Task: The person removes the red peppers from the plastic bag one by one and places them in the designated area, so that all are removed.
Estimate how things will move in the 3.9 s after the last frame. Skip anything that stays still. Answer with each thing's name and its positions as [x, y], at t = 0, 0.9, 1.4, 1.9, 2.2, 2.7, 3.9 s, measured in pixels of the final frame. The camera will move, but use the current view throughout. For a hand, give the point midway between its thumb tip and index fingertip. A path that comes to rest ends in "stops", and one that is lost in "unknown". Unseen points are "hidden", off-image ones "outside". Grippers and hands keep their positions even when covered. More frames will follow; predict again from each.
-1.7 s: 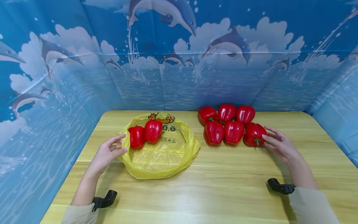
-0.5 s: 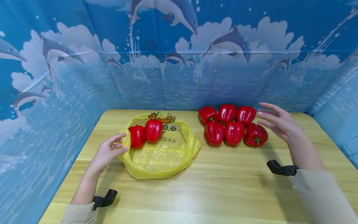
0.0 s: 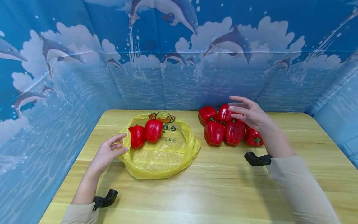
right hand: [235, 103] [201, 108] [181, 111] [166, 118] [163, 121] [160, 125] [159, 129]

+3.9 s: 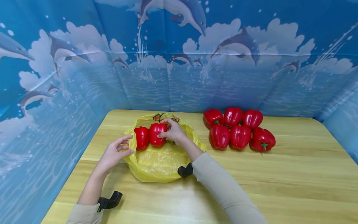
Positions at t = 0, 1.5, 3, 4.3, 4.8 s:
red bell pepper: [158, 134] [161, 135] [196, 134] [225, 160] [224, 161]
right hand: [164, 129] [168, 129] [205, 130] [234, 154] [234, 154]

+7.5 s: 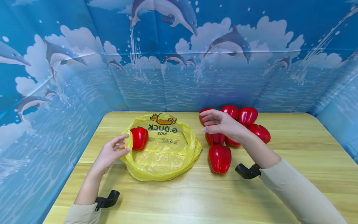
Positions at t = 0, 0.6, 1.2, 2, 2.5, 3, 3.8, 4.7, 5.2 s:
right hand: [208, 122] [187, 116] [171, 121] [154, 126] [146, 130] [144, 131] [144, 132] [151, 134] [151, 134]

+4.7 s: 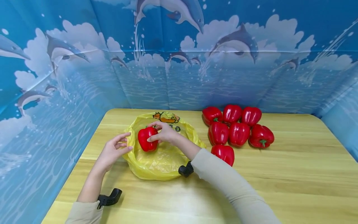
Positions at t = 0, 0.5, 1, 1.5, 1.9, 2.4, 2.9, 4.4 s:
red bell pepper: [148, 139] [147, 139] [149, 137] [157, 132] [166, 130] [179, 128] [197, 126] [238, 134]
right hand: [153, 133] [152, 133] [156, 130] [164, 125] [174, 123] [189, 120] [208, 120] [251, 129]

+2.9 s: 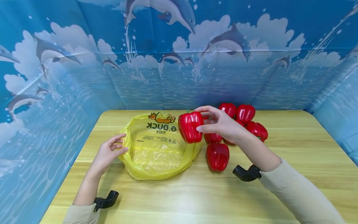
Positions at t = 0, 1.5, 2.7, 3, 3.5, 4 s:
red bell pepper: [191, 127] [232, 134] [244, 152] [243, 154] [239, 156] [239, 154]
right hand: [202, 120] [245, 128] [257, 146] [255, 148] [250, 149] [250, 148]

